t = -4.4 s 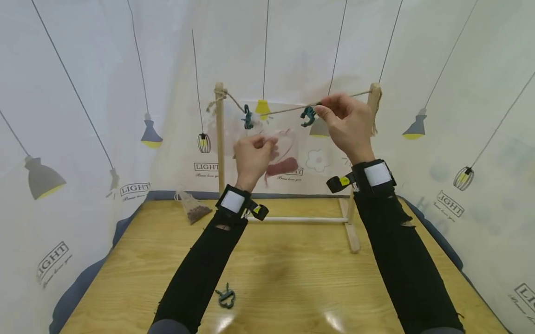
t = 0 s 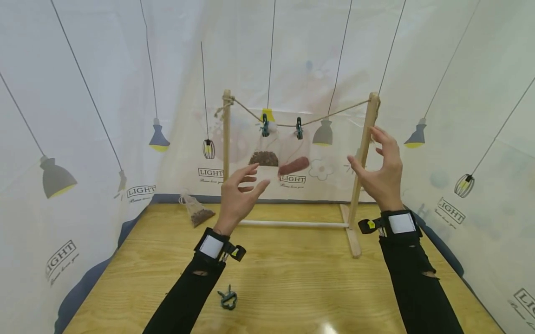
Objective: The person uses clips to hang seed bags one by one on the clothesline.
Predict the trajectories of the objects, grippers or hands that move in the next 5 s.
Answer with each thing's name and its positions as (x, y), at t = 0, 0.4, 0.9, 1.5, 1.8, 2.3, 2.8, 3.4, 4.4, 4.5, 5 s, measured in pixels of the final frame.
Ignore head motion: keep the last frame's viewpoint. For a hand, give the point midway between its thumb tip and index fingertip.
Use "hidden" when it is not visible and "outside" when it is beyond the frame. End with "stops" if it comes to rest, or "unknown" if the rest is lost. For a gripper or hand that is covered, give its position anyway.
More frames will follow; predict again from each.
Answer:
green plastic clip: (228, 299) (228, 299) (228, 299) (228, 299) (228, 299) (228, 299) (230, 297) (238, 283) (255, 242) (258, 238) (266, 218)
left hand: (264, 172) (256, 186) (248, 202) (238, 247) (232, 265) (227, 285) (225, 286) (232, 274) (248, 240) (250, 236) (258, 218)

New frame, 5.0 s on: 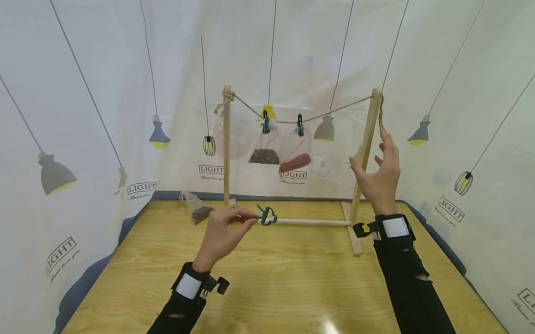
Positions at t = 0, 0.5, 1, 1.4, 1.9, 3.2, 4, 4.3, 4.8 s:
green plastic clip: (267, 216) (276, 204) (282, 203) (286, 202) (285, 201) (283, 205) (281, 207) stops
left hand: (258, 216) (267, 207) (273, 207) (278, 207) (278, 208) (274, 205) stops
right hand: (362, 146) (336, 167) (298, 191) (289, 200) (286, 202) (283, 204) (282, 205) (289, 200) (288, 202)

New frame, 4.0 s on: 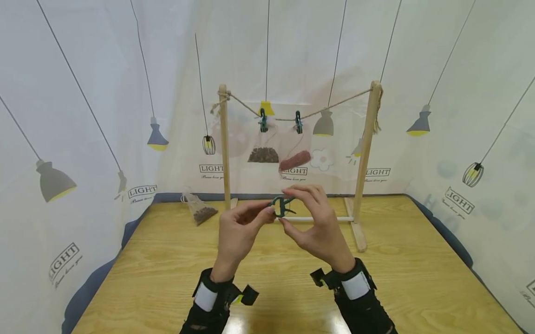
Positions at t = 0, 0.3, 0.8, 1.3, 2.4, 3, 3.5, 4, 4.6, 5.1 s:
green plastic clip: (282, 206) (278, 205) (279, 206) (282, 207) (314, 196) stops
left hand: (273, 204) (269, 202) (271, 204) (273, 206) (225, 180) (198, 180) (193, 192) (196, 202) (199, 199) (199, 194)
right hand: (282, 204) (289, 199) (288, 201) (290, 204) (325, 191) (327, 190) (327, 190) (326, 191) (327, 191) (331, 190)

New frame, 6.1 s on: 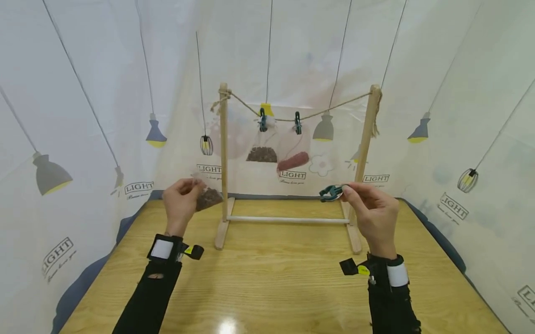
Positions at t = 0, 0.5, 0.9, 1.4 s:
green plastic clip: (331, 193) (350, 172) (355, 154) (360, 127)
mesh bag of brown seeds: (206, 193) (236, 187) (265, 181) (297, 176)
left hand: (207, 181) (237, 175) (265, 170) (296, 162)
right hand: (342, 186) (360, 166) (366, 148) (369, 122)

